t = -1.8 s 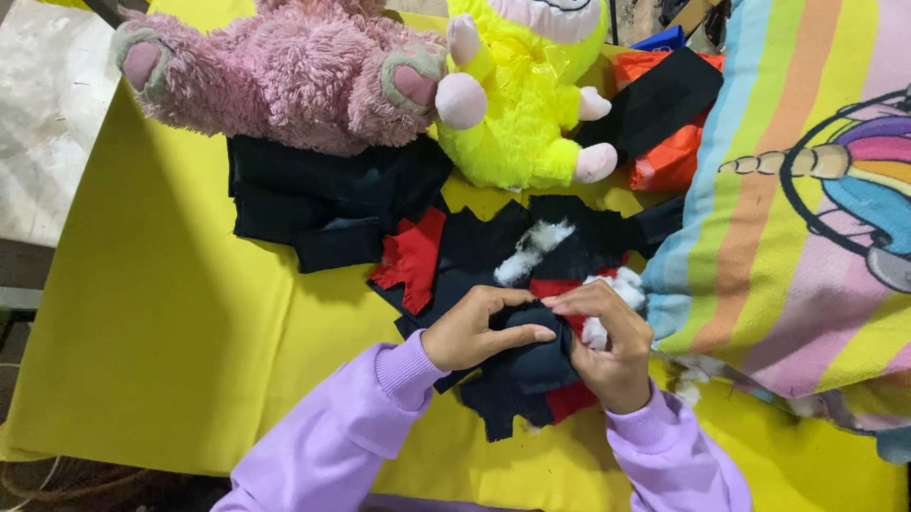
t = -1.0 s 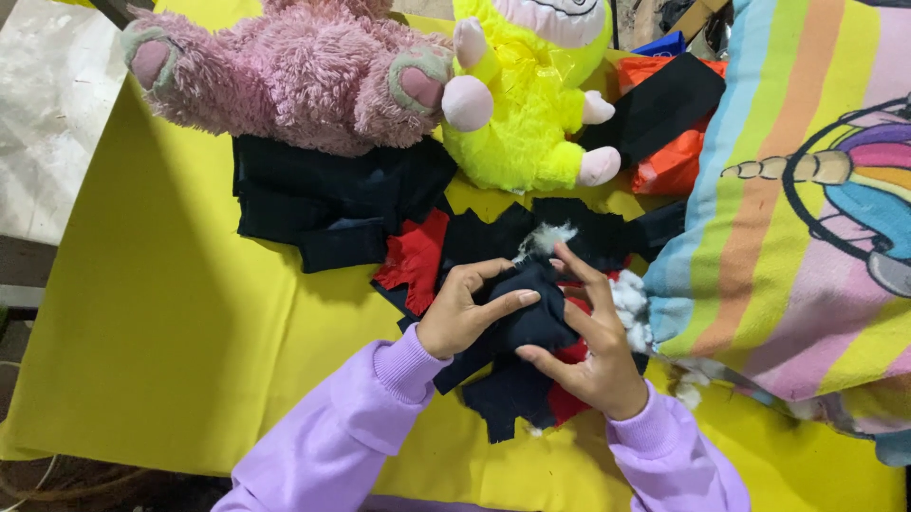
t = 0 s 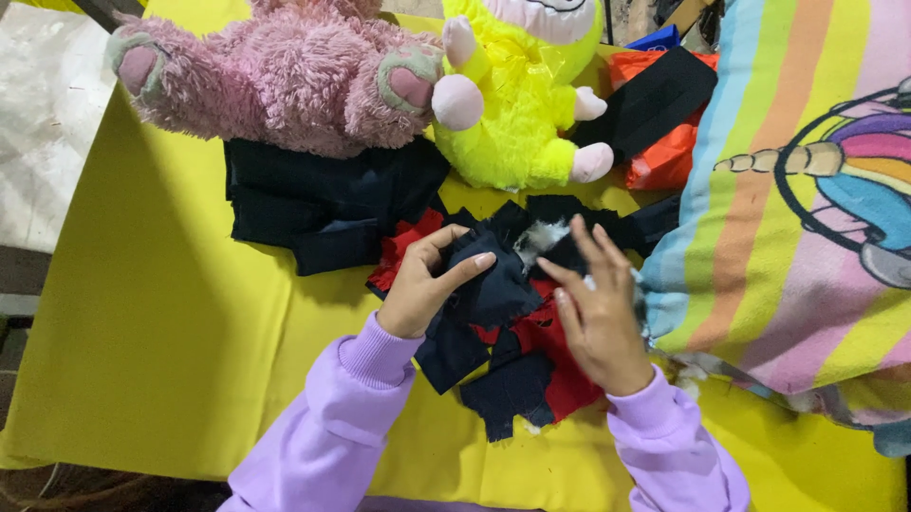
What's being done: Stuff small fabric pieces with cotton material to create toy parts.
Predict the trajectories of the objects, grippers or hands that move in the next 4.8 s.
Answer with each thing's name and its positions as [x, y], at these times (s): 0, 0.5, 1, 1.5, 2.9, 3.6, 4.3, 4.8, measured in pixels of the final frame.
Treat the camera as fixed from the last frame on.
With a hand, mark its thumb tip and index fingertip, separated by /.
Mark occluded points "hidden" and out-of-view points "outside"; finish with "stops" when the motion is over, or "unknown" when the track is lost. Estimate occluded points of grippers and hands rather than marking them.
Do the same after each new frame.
small navy fabric pouch: [491, 280] [489, 315] [496, 330] [480, 305] [501, 323] [515, 311] [532, 298] [533, 304]
wispy white cotton tuft: [538, 242] [526, 257] [544, 290] [520, 259] stops
left hand: [495, 258]/[489, 249] [508, 303]/[510, 280] [517, 325]/[529, 307] [496, 292]/[500, 272] [523, 306]/[530, 280] [546, 309]/[516, 281] [553, 329]/[545, 334] [550, 330]/[548, 329]
right hand: [563, 285]/[541, 264] [543, 288]/[544, 274] [561, 296]/[550, 277] [597, 284]/[616, 282] [530, 337]/[539, 332] [548, 314]/[554, 279] [559, 310]/[557, 284] [556, 316]/[551, 286]

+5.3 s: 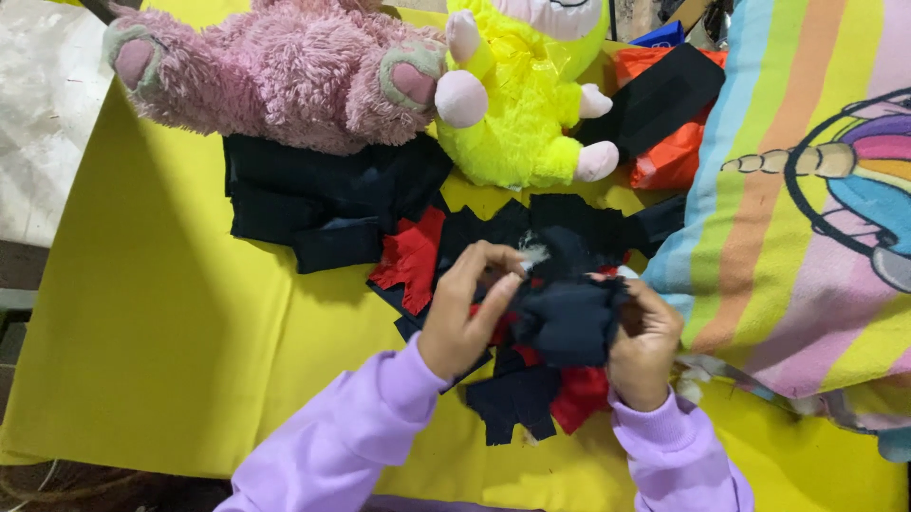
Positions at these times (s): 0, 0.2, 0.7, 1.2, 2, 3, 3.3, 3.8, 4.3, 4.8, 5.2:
small navy fabric pouch: [569, 321] [581, 314] [543, 328] [545, 340] [500, 298] [508, 323] [509, 327] [507, 327] [513, 346] [516, 334] [507, 332]
wispy white cotton tuft: [532, 255] [532, 255] [532, 255] [532, 255] [527, 266] [544, 327] [552, 327] [539, 323] hidden hidden hidden
left hand: [512, 276]/[518, 267] [522, 296]/[527, 284] [540, 315]/[536, 304] [552, 331]/[548, 317] [506, 261]/[490, 280] [529, 298]/[519, 306] [537, 306]/[528, 314] [532, 302]/[526, 311] [548, 327]/[547, 324] [536, 314]/[516, 284] [537, 314]/[527, 300]
right hand: [589, 300]/[601, 302] [600, 294]/[623, 303] [561, 313]/[558, 301] [553, 322]/[566, 322] [548, 298]/[529, 263] [538, 325]/[539, 329] [537, 323]/[556, 322] [532, 327]/[537, 332] [538, 314]/[525, 315] [540, 320]/[544, 322] [536, 355]/[512, 299]

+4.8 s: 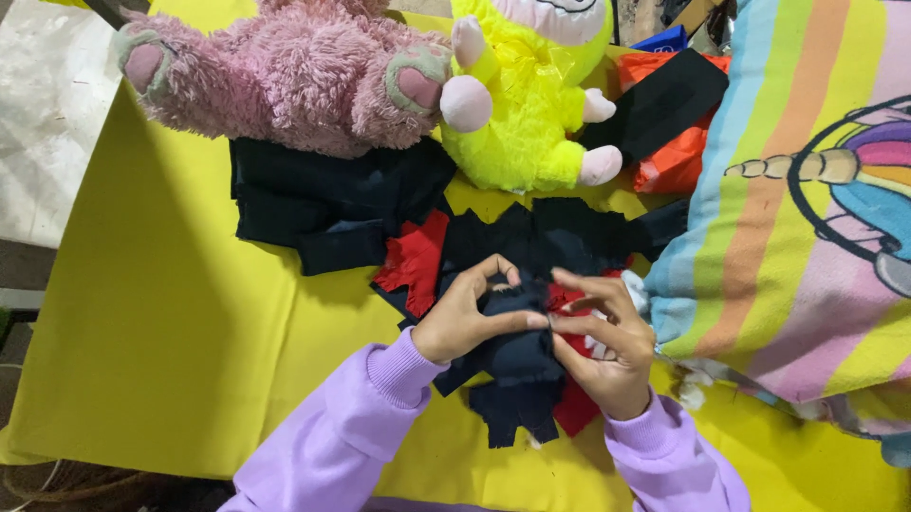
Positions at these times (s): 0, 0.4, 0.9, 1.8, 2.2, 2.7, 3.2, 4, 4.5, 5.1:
small navy fabric pouch: [518, 336] [509, 334] [516, 309] [519, 319] [518, 326] [520, 315] [532, 306] [524, 299] [496, 274] [524, 327]
lumpy white cotton clump: [626, 300] [626, 300] [626, 300] [626, 300] [626, 300] [626, 300] [626, 300] [626, 300] [614, 312] [581, 332]
left hand: [538, 316]/[518, 286] [538, 316]/[529, 302] [522, 279]/[526, 279] [534, 281]/[529, 295] [537, 290]/[532, 302] [537, 297]/[523, 288] [537, 291]/[532, 292] [531, 284]/[531, 278] [515, 284]/[499, 253] [535, 367]/[550, 310]
right hand: [542, 322]/[546, 324] [538, 356]/[514, 301] [511, 342]/[533, 300] [504, 358]/[517, 299] [493, 372]/[504, 320] [507, 349]/[518, 323] [536, 325]/[555, 299] [523, 332]/[548, 299] [622, 280]/[614, 262] [576, 295]/[588, 289]

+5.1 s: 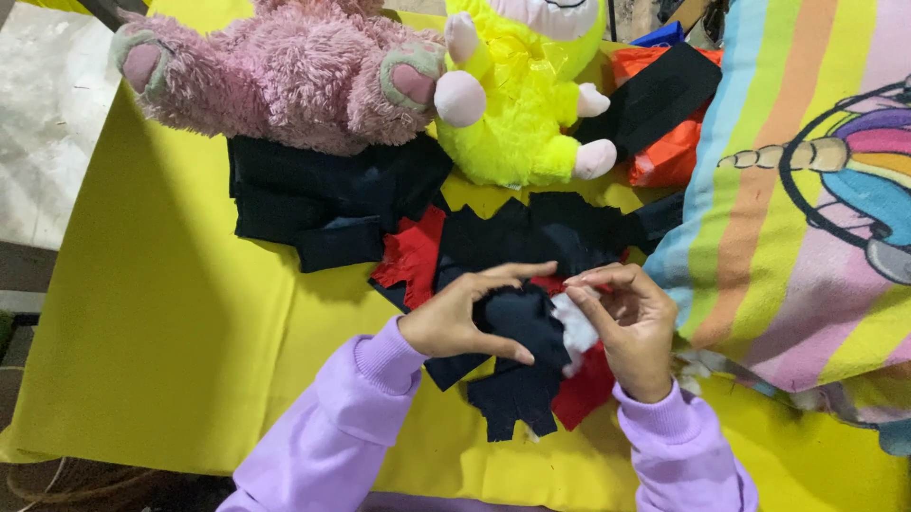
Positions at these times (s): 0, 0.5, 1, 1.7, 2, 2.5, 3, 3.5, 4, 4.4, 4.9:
small navy fabric pouch: [520, 323] [526, 329] [513, 315] [509, 329] [505, 314] [507, 324] [501, 324] [506, 333] [504, 325] [516, 333] [521, 341]
lumpy white cotton clump: [574, 324] [566, 306] [576, 318] [566, 315] [562, 310] [567, 312] [567, 298] [569, 308] stops
left hand: [531, 362]/[546, 305] [535, 364]/[548, 322] [531, 354]/[540, 309] [531, 367]/[558, 318] [520, 355]/[546, 294] [527, 369]/[559, 308] [518, 354]/[535, 314] [532, 370]/[550, 270] [530, 340]/[536, 248] [548, 357]/[550, 251] [540, 305]/[548, 263]
right hand: [572, 290]/[584, 284] [553, 302]/[558, 281] [585, 307]/[599, 306] [573, 297]/[589, 290] [565, 301]/[582, 293] [552, 321]/[569, 319] [540, 340]/[542, 342] [533, 336]/[549, 303] [523, 340]/[526, 339] [530, 320]/[527, 293] [535, 317]/[537, 304]

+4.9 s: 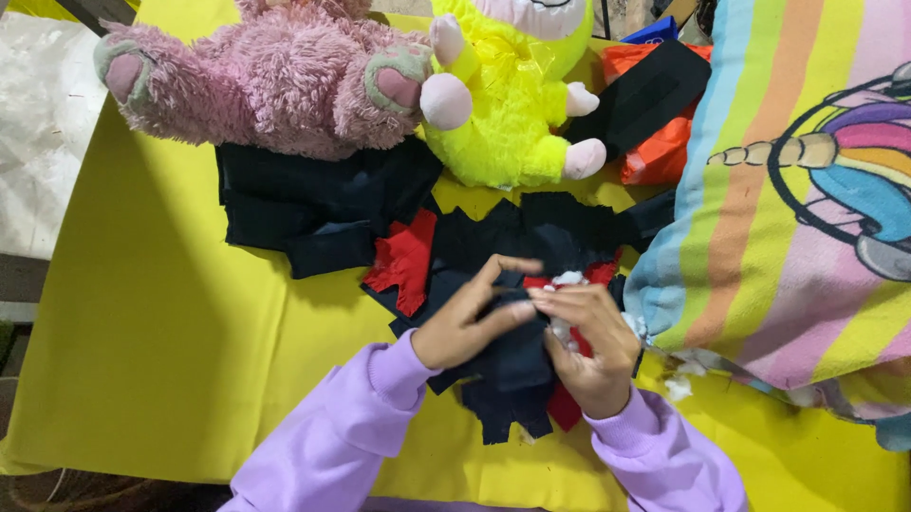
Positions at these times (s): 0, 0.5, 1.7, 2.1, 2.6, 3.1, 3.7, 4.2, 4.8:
small navy fabric pouch: [515, 343] [513, 338] [510, 310] [521, 293] [523, 310] [517, 309] [509, 301] [508, 302] [492, 283]
lumpy white cotton clump: [564, 306] [564, 306] [564, 306] [564, 306] [564, 306] [564, 306] [564, 306] [564, 306] [552, 289]
left hand: [534, 307]/[543, 264] [528, 316]/[518, 313] [532, 301]/[518, 295] [518, 317]/[515, 281] [515, 291]/[528, 247] [530, 318]/[524, 303] [536, 332]/[532, 289] [534, 317]/[512, 273] [509, 279]/[484, 244]
right hand: [529, 319]/[531, 306] [547, 307]/[529, 299] [525, 332]/[543, 333] [550, 306]/[559, 300] [560, 314]/[567, 332] [561, 309]/[560, 328] [564, 313]/[560, 311] [561, 298]/[558, 304] [549, 327]/[553, 317]

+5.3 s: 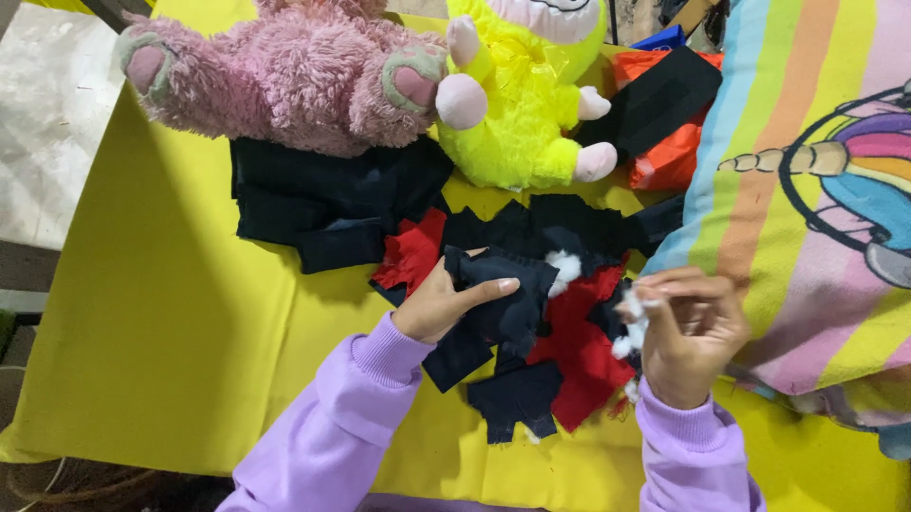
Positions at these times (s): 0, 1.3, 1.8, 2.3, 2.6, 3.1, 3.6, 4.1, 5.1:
small navy fabric pouch: [503, 296] [522, 324] [533, 335] [530, 332] [528, 337] [537, 341] [520, 335] [534, 339] [533, 339]
left hand: [523, 290]/[515, 257] [539, 316]/[541, 294] [547, 341]/[548, 327] [540, 324]/[544, 320] [543, 331]/[544, 330] [556, 346]/[557, 333] [533, 332]/[534, 324] [550, 351]/[551, 336] [549, 341]/[557, 323]
right hand: [633, 287]/[659, 296] [558, 324]/[577, 317] [565, 322]/[563, 285] [567, 322]/[577, 322] [562, 334]/[568, 333] [575, 323]/[581, 323] [560, 339]/[557, 338] [561, 311]/[584, 329] [560, 314]/[586, 301]

